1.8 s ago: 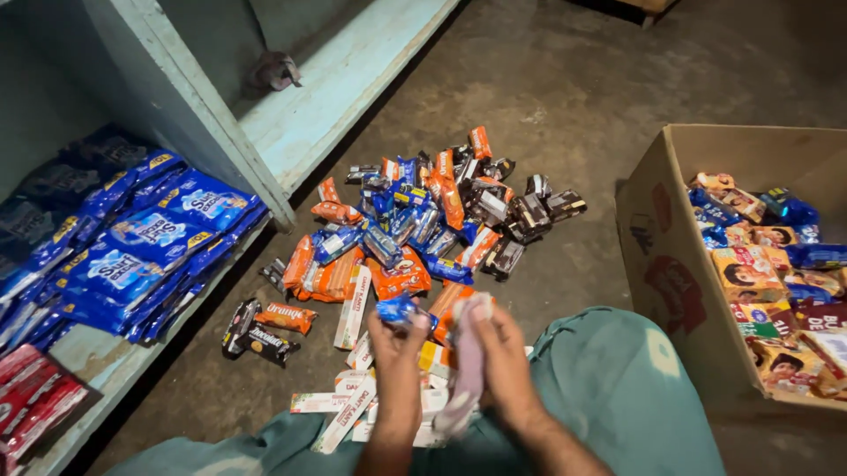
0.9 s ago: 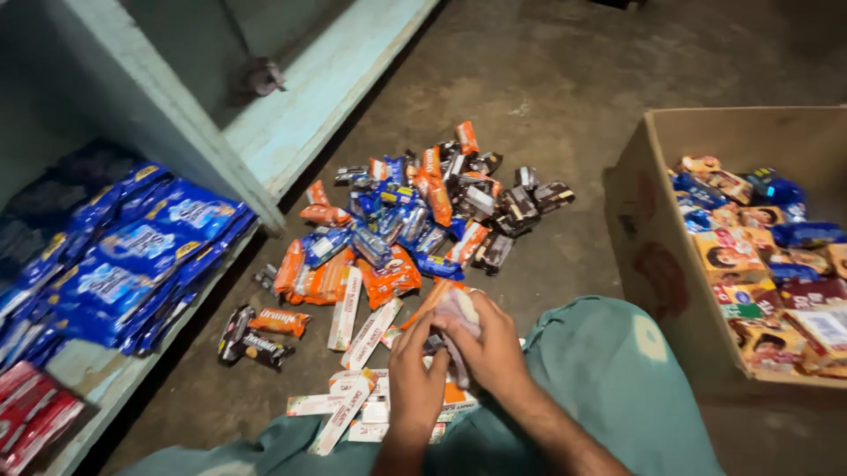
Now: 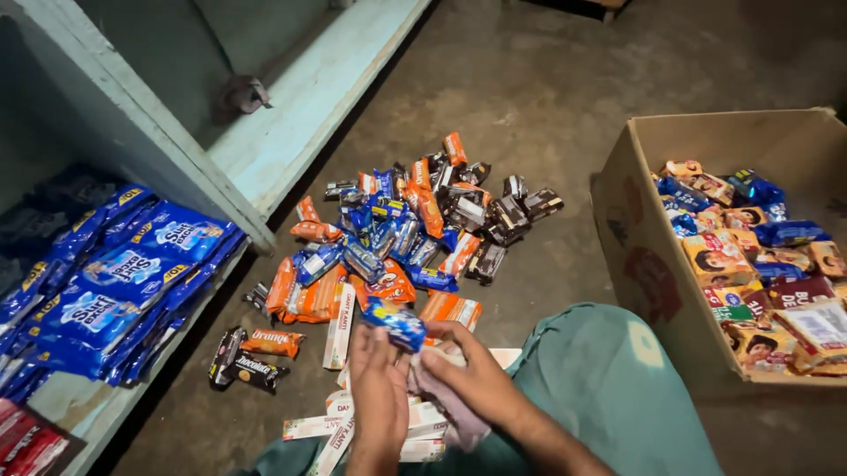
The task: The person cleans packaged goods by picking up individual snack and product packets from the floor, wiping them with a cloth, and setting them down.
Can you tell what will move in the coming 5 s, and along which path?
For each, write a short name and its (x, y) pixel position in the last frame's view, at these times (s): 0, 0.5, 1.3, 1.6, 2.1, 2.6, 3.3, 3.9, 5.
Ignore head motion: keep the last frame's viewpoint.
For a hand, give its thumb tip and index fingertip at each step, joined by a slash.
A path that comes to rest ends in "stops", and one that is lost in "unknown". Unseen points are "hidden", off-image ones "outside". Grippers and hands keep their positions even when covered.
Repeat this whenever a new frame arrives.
purple and cream striped cloth: (447, 394) (610, 281) (531, 291) (522, 308) (474, 367) (438, 397) (484, 376) (486, 364) (455, 370)
small blue biscuit packet: (394, 323) (698, 206) (797, 261) stops
small blue biscuit packet: (431, 279) (431, 279) (438, 261) (445, 282) (455, 345) (419, 346) (438, 355) (431, 355) (427, 345)
left hand: (378, 331)/(380, 313) (411, 328)/(419, 321) (436, 276)/(435, 268) (452, 288)/(448, 280) (450, 338)/(466, 329) (415, 334)/(426, 314) (439, 342)/(446, 336) (419, 338)/(434, 333) (408, 330)/(428, 317)
right hand: (425, 357)/(427, 335) (689, 228)/(625, 221) (583, 248)/(532, 251) (535, 271)/(515, 253) (476, 295)/(455, 294) (431, 353)/(420, 320) (478, 314)/(443, 327) (486, 306)/(473, 294) (452, 332)/(445, 306)

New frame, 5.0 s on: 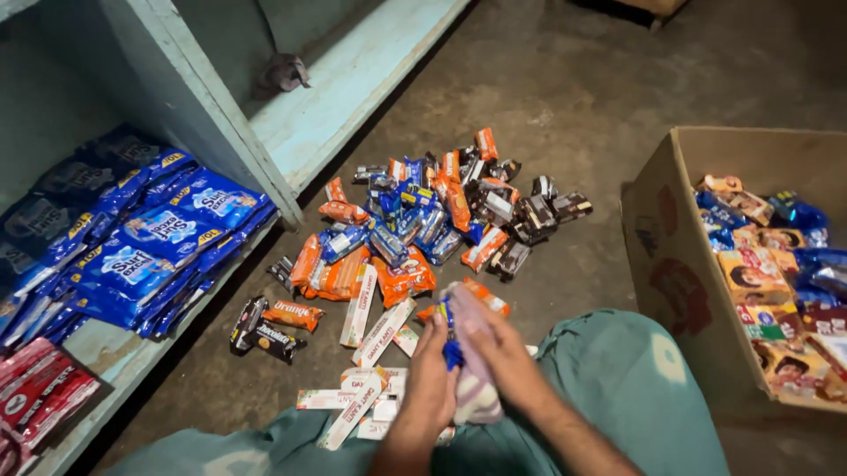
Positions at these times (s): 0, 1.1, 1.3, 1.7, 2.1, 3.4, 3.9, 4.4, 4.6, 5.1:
purple and cream striped cloth: (474, 360) (603, 319) (549, 332) (533, 328) (519, 338) (507, 322) (478, 332) (477, 338) (462, 349) (499, 320)
small blue biscuit packet: (449, 333) (832, 300) (812, 289) stops
small blue biscuit packet: (388, 246) (388, 246) (388, 246) (380, 244) (446, 306) (487, 334) (465, 319) (446, 314) (436, 316) (444, 311)
left hand: (429, 318)/(448, 308) (453, 315)/(451, 305) (440, 294)/(414, 271) (401, 257)/(370, 242) (441, 314)/(452, 298) (469, 326)/(485, 312) (443, 315)/(464, 302) (445, 313)/(450, 299) (434, 311)/(450, 311) (438, 312)/(442, 299)
right hand: (474, 322)/(468, 298) (668, 265)/(625, 247) (603, 271)/(554, 281) (575, 288)/(531, 287) (538, 303)/(513, 277) (525, 296)/(519, 277) (484, 314)/(487, 302) (483, 320)/(491, 280) (447, 350)/(459, 305) (507, 301)/(488, 288)

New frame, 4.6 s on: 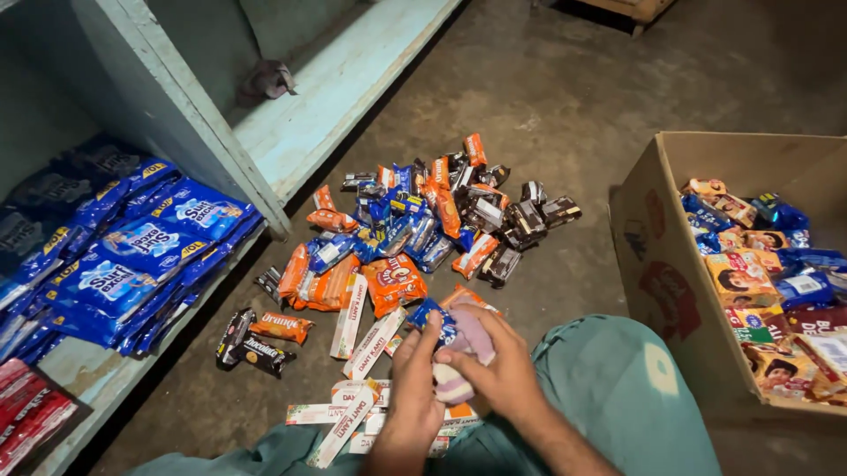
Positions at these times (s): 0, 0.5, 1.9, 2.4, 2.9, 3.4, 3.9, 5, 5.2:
purple and cream striped cloth: (462, 354) (498, 324) (495, 337) (470, 368) (498, 347) (619, 288) (558, 299) (525, 323) (467, 375)
small blue biscuit packet: (433, 321) (441, 316) (457, 352) (444, 309) (481, 278) hidden hidden hidden hidden
small blue biscuit packet: (332, 251) (332, 251) (332, 251) (332, 251) (332, 251) (332, 251) (334, 256) (464, 341) (455, 338)
left hand: (432, 316)/(448, 316) (437, 317)/(440, 304) (471, 368)/(472, 325) (450, 320)/(446, 301) (440, 312)/(442, 293) (403, 294)/(391, 279) (343, 278)/(328, 249) (457, 360)/(457, 316) (454, 357)/(452, 318)
right hand: (446, 356)/(457, 310) (506, 305)/(486, 292) (486, 325)/(481, 317) (457, 344)/(452, 313) (494, 311)/(483, 301) (681, 258)/(648, 274) (598, 255)/(544, 255) (552, 277)/(531, 265) (456, 338)/(455, 309)

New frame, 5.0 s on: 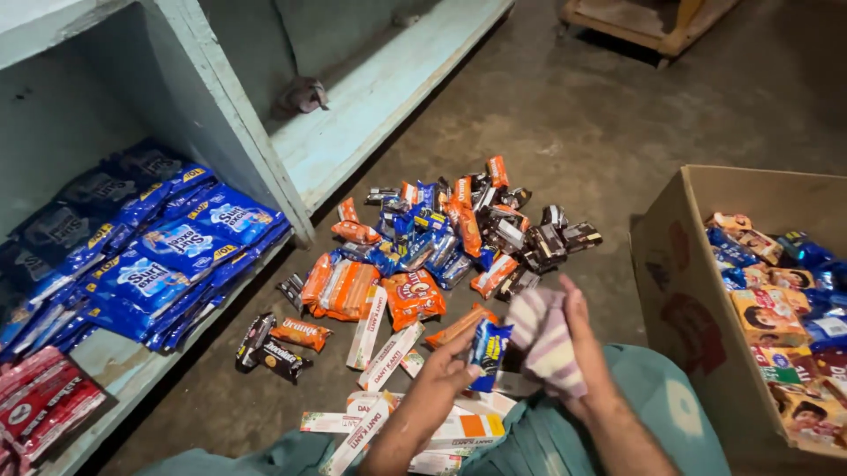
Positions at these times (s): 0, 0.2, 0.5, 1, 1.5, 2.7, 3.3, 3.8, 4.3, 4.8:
purple and cream striped cloth: (547, 341) (489, 388) (505, 379) (519, 368) (494, 372) (488, 383) (509, 344) (431, 380) (499, 390) (650, 314)
small blue biscuit packet: (487, 354) (478, 351) (487, 365) (491, 367) (467, 360) (463, 327) (449, 359) (398, 345) (477, 314) (767, 251)
left hand: (477, 373)/(479, 330) (474, 370)/(474, 331) (479, 385)/(481, 336) (490, 379)/(485, 350) (472, 382)/(466, 326) (454, 335)/(457, 317) (430, 327)/(456, 321) (380, 330)/(412, 334) (434, 324)/(431, 303) (453, 328)/(449, 318)
right hand: (577, 297)/(555, 283) (480, 351)/(480, 322) (490, 339)/(493, 342) (515, 314)/(512, 333) (486, 343)/(478, 337) (482, 358)/(474, 340) (526, 325)/(514, 303) (435, 413)/(418, 376) (494, 347)/(485, 354) (692, 282)/(709, 245)

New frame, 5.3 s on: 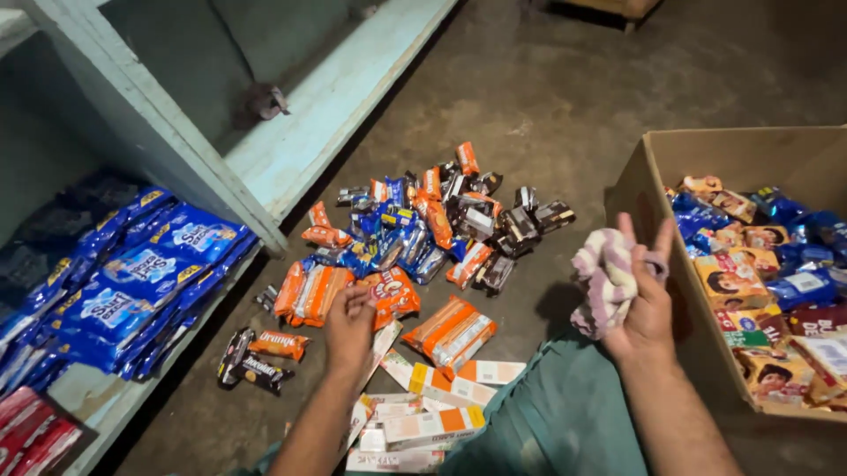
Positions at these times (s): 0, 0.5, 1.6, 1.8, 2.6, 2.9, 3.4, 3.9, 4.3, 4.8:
purple and cream striped cloth: (606, 280) (550, 293) (415, 353) (449, 337) (471, 354) (468, 346) (463, 350) (372, 364) (448, 372) (475, 390)
small blue biscuit packet: (390, 249) (388, 247) (435, 353) (446, 378) (426, 356) (421, 356) (401, 353) (387, 333) (400, 358) (464, 374)
left hand: (372, 302)/(366, 290) (404, 272)/(382, 227) (397, 356)/(422, 335) (427, 356)/(447, 344) (442, 364)/(418, 350) (428, 357)/(401, 346) (371, 346)/(387, 326) (350, 350)/(386, 339) (377, 341)/(393, 332) (452, 383)/(449, 372)
right hand: (643, 253)/(668, 220) (590, 247)/(538, 254) (403, 367)/(404, 329) (440, 325)/(437, 323) (448, 345)/(446, 334) (442, 343)/(453, 333) (479, 313)/(462, 301) (370, 400)/(363, 363) (449, 341)/(445, 326) (456, 335)/(445, 338)

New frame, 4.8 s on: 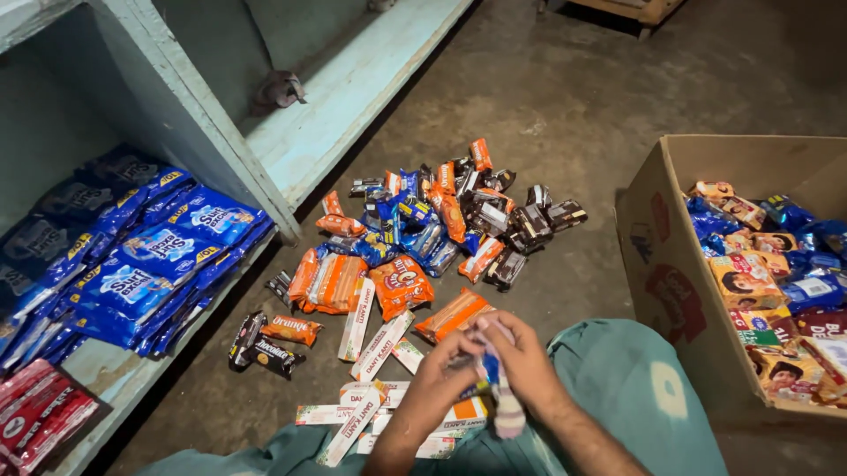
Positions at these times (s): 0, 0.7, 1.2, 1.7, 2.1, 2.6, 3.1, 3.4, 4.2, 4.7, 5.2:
purple and cream striped cloth: (502, 377) (422, 349) (487, 337) (474, 404) (525, 360) (590, 289) (455, 317) (436, 302) (487, 337) (401, 331) (483, 305)
small blue biscuit packet: (487, 364) (409, 324) (423, 335) (411, 332) (510, 278) hidden hidden hidden hidden hidden hidden
small blue biscuit packet: (426, 241) (426, 241) (426, 241) (426, 241) (426, 241) (426, 241) (426, 241) (410, 252) (421, 343) (400, 315) (428, 352)
left hand: (481, 369)/(478, 358) (408, 334)/(427, 323) (400, 322)/(425, 307) (387, 323)/(410, 308) (414, 318)/(437, 300) (406, 321)/(415, 317) (384, 329)/(399, 323) (382, 329)/(396, 321) (405, 327)/(418, 313) (382, 343)/(408, 323) (411, 335)/(431, 321)
right hand: (484, 324)/(472, 326) (428, 367)/(416, 336) (507, 313)/(489, 298) (453, 347)/(458, 367) (519, 298)/(504, 315) (617, 246)/(584, 246) (416, 284)/(410, 231) (410, 274)/(412, 236) (492, 297)/(488, 277) (392, 368)/(384, 334) (498, 287)/(506, 273)

